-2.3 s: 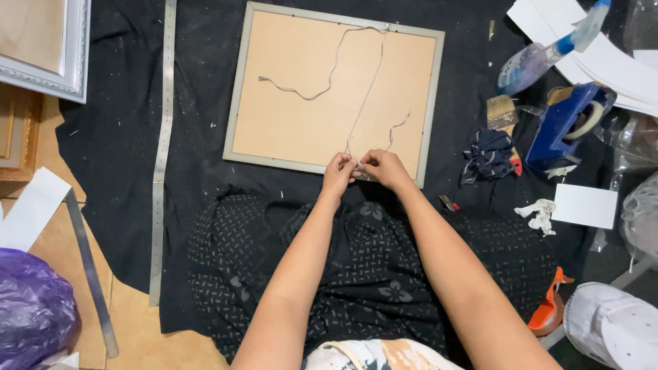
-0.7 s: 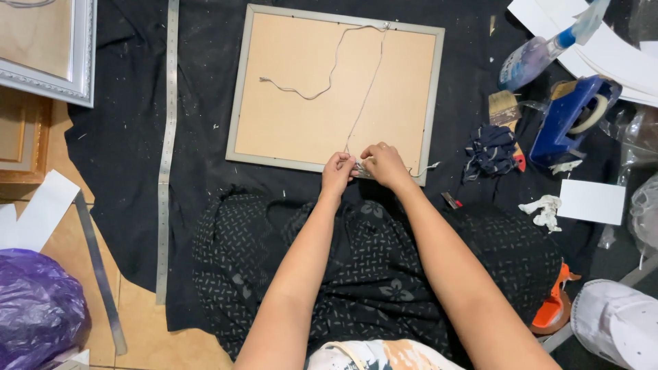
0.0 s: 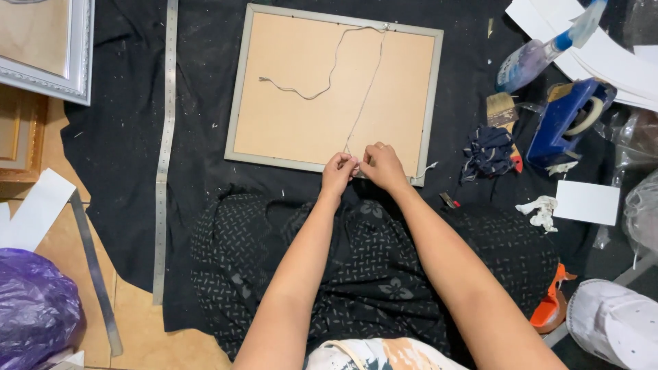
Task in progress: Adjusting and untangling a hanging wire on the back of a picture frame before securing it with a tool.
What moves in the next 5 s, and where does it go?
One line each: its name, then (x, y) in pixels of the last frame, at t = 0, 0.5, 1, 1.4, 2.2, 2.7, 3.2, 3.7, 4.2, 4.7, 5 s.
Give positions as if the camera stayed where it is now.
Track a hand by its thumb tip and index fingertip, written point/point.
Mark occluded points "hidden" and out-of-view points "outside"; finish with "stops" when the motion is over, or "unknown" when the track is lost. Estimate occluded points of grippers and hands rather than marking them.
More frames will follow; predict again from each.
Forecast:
right hand: (359, 166)/(367, 165) (360, 162)/(365, 164) (367, 142)/(374, 155) (413, 121)/(408, 135) (359, 165)/(357, 160) (360, 148)/(365, 154) (362, 152)/(364, 159) (364, 153)/(371, 166) (362, 166)/(358, 159) (360, 164)/(359, 161) (367, 148)/(366, 151)

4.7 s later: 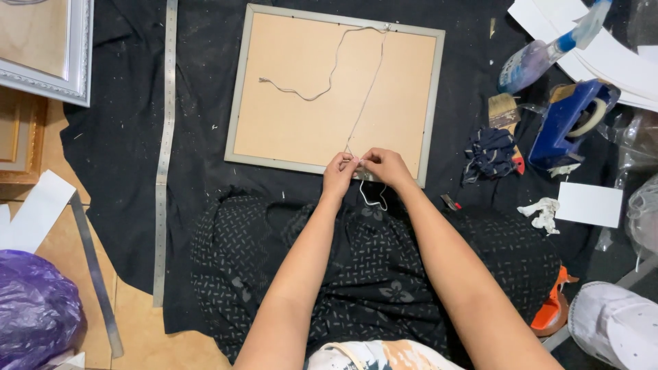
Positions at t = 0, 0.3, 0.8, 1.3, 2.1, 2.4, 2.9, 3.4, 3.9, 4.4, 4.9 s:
right hand: (360, 164)/(359, 161) (367, 148)/(366, 151) (387, 131)/(384, 139) (366, 161)/(368, 159) (361, 156)/(367, 164) (372, 138)/(371, 149) (422, 115)/(416, 129) (366, 165)/(366, 168) (363, 164)/(366, 166) (374, 141)/(373, 150) (443, 111)/(434, 127)

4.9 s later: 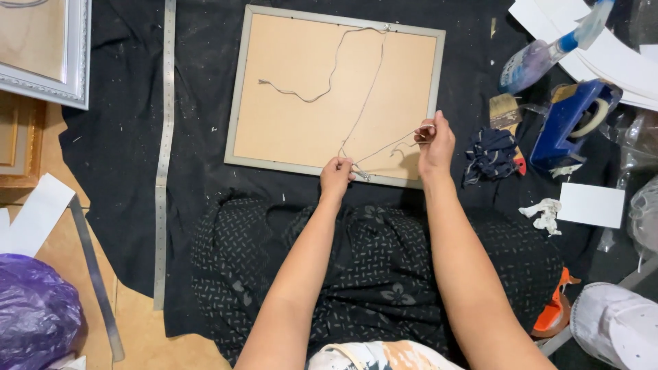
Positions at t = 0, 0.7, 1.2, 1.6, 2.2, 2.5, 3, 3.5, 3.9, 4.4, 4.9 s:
right hand: (439, 111)/(431, 127) (363, 164)/(366, 166) (357, 171)/(361, 161) (361, 168)/(362, 163) (363, 153)/(367, 158) (397, 124)/(394, 132) (415, 123)/(424, 126) (357, 164)/(362, 162) (360, 171)/(363, 164) stops

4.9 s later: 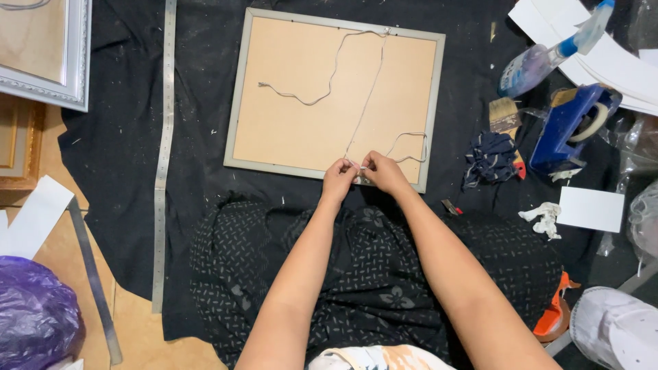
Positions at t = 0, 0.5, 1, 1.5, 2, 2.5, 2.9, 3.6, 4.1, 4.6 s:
right hand: (362, 173)/(365, 168) (363, 174)/(362, 172) (366, 169)/(358, 160) (363, 165)/(361, 146) (373, 155)/(369, 146) (363, 162)/(362, 143) (365, 158)/(361, 151) (386, 146)/(383, 140) (397, 132)/(395, 127) (406, 127)/(405, 124)

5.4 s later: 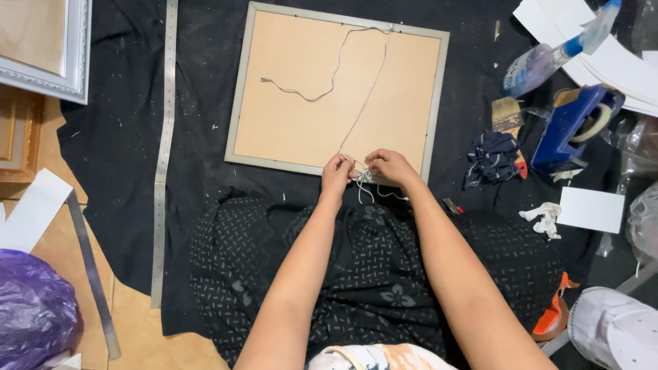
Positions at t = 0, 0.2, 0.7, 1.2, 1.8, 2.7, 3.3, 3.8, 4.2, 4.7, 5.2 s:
left hand: (351, 162)/(352, 164) (352, 162)/(353, 164) (353, 163)/(354, 165) (353, 164)/(353, 167) (354, 164)/(355, 167) (352, 161)/(352, 162) (352, 161)/(351, 165) (348, 161)/(349, 164) (350, 160)/(350, 164) (351, 159)/(351, 162) (368, 171)/(365, 163)
right hand: (368, 165)/(363, 162) (362, 176)/(362, 170) (372, 142)/(371, 157) (428, 110)/(414, 124) (485, 106)/(466, 116) (364, 168)/(363, 165) (381, 133)/(376, 143) (435, 111)/(434, 113) (369, 166)/(358, 155) (366, 164)/(367, 161) (392, 123)/(387, 126)

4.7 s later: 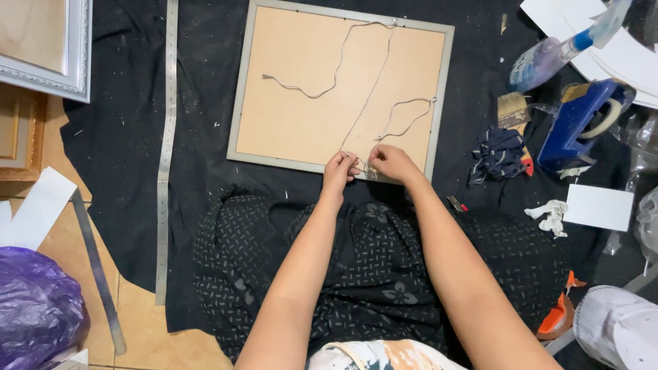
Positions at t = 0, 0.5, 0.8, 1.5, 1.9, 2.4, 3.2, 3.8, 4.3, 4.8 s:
thin grey hanging cord: (369, 98) (371, 100) (415, 115) (484, 81) (426, 104) (350, 125) (337, 152) (248, 143) (347, 155) (472, 92)
left hand: (354, 157)/(355, 161) (372, 169)/(369, 161) (372, 169)/(366, 162) (388, 185)/(386, 177) (323, 145)/(333, 150) (336, 141)/(346, 143) (298, 128)/(307, 132) (216, 146)/(217, 140) (368, 179)/(363, 166) (354, 170)/(347, 162)
right hand: (370, 163)/(371, 160) (396, 121)/(391, 124) (495, 95)/(489, 94) (527, 94)/(526, 84) (406, 117)/(404, 113) (353, 187)/(349, 189) (340, 174)/(348, 170) (396, 147)/(403, 150) (362, 153)/(359, 153) (491, 85)/(493, 66)

